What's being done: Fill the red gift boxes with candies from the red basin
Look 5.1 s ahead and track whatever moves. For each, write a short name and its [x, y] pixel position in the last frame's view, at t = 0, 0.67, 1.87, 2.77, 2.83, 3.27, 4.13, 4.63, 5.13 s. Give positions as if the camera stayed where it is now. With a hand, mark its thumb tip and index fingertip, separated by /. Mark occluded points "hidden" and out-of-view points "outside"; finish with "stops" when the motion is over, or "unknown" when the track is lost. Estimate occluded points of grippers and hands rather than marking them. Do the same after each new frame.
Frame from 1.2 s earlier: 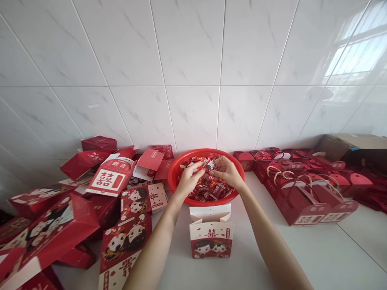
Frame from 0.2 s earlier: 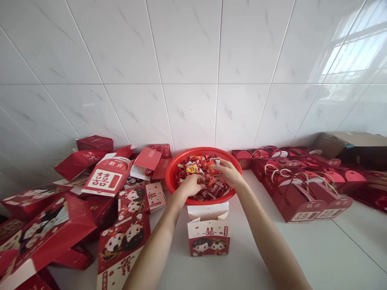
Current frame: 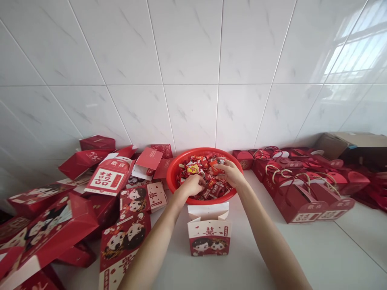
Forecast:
left hand: [201, 189]/[207, 186] [204, 167]/[202, 161] [207, 202]/[217, 191] [213, 187]/[214, 182] [212, 180]/[212, 175] [207, 167]/[204, 161] [205, 158]/[205, 161] [205, 177]/[207, 181] [201, 190]/[204, 183]
right hand: [213, 166]/[215, 164] [209, 168]/[212, 167] [221, 160]/[223, 160] stops

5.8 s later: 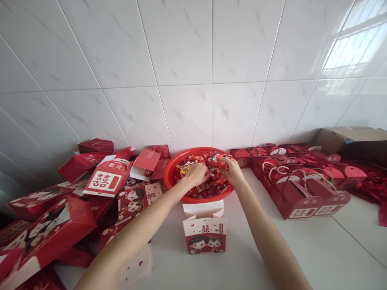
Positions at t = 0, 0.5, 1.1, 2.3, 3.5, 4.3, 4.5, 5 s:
handful of red wrapped candies: [222, 164] [224, 162] [224, 161] [218, 164] [209, 167] [219, 175] [215, 189] [213, 193]
right hand: [219, 157]/[222, 158] [222, 156]/[225, 157] [225, 156]/[226, 156] [211, 161]/[213, 161] [205, 167]/[208, 165] [209, 187]/[206, 177] [207, 202]/[203, 194] [206, 205]/[205, 198]

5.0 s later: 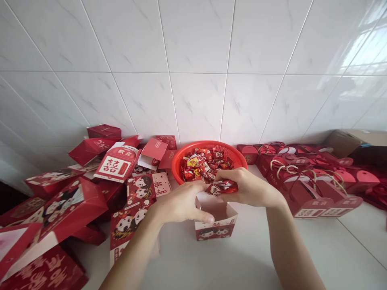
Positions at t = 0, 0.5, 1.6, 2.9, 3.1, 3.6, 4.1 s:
red and cream gift box with cartoon couple: [215, 218] [215, 218] [219, 214] [218, 206] [217, 205] [213, 195] [215, 197]
handful of red wrapped candies: [223, 186] [232, 167] [221, 172] [215, 208] [215, 206] hidden hidden
left hand: [215, 220]/[210, 195] [213, 223]/[214, 197] [218, 220]/[222, 192] [215, 218]/[221, 190] [216, 211]/[219, 193] [201, 179]/[206, 168] [196, 172]/[198, 157]
right hand: [216, 197]/[215, 191] [220, 162]/[228, 178] [211, 169]/[222, 180] [221, 194]/[211, 195] [227, 187]/[221, 183] [222, 188]/[212, 165] [221, 177]/[210, 168]

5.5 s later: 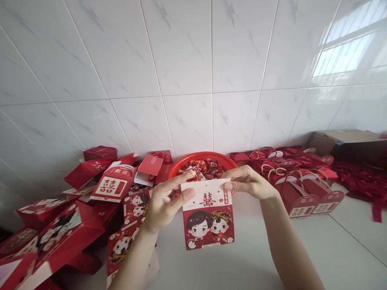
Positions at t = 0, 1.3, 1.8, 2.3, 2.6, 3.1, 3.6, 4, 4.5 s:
red and cream gift box with cartoon couple: [208, 213] [346, 195] stops
red and cream gift box with cartoon couple: [127, 250] [127, 250] [127, 250] [141, 243] [180, 227] [185, 239] [190, 239] [198, 238] [198, 238]
left hand: [194, 188]/[194, 173] [207, 211]/[216, 209] [127, 180]/[131, 176] [135, 190]/[143, 184] [180, 244]/[184, 219] [188, 205]/[196, 200] [196, 208]/[197, 211] [196, 188]/[199, 193] unknown

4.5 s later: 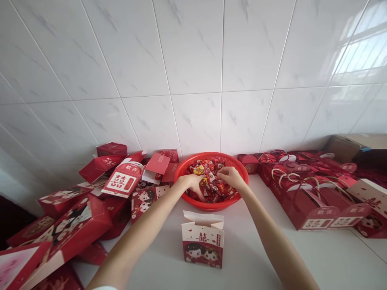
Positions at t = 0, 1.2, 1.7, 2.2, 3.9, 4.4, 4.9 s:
small bunch of red and white wrapped candies: hidden [215, 174] [216, 173] [219, 168] [235, 164] stops
right hand: [218, 175]/[217, 176] [219, 176]/[218, 178] [219, 173]/[219, 176] [220, 164]/[218, 168] [232, 162]/[232, 164] stops

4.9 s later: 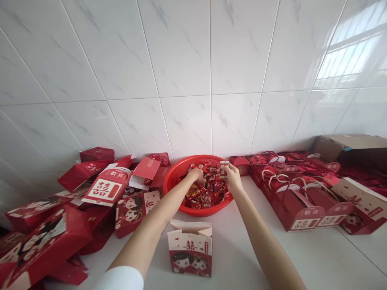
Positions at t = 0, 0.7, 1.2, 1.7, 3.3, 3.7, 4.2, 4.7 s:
left hand: [209, 183]/[209, 175] [211, 172]/[216, 167] [206, 168]/[207, 167] [217, 183]/[215, 173] [210, 177]/[211, 173] [214, 196]/[220, 191] [217, 169]/[214, 171] [199, 173]/[197, 171]

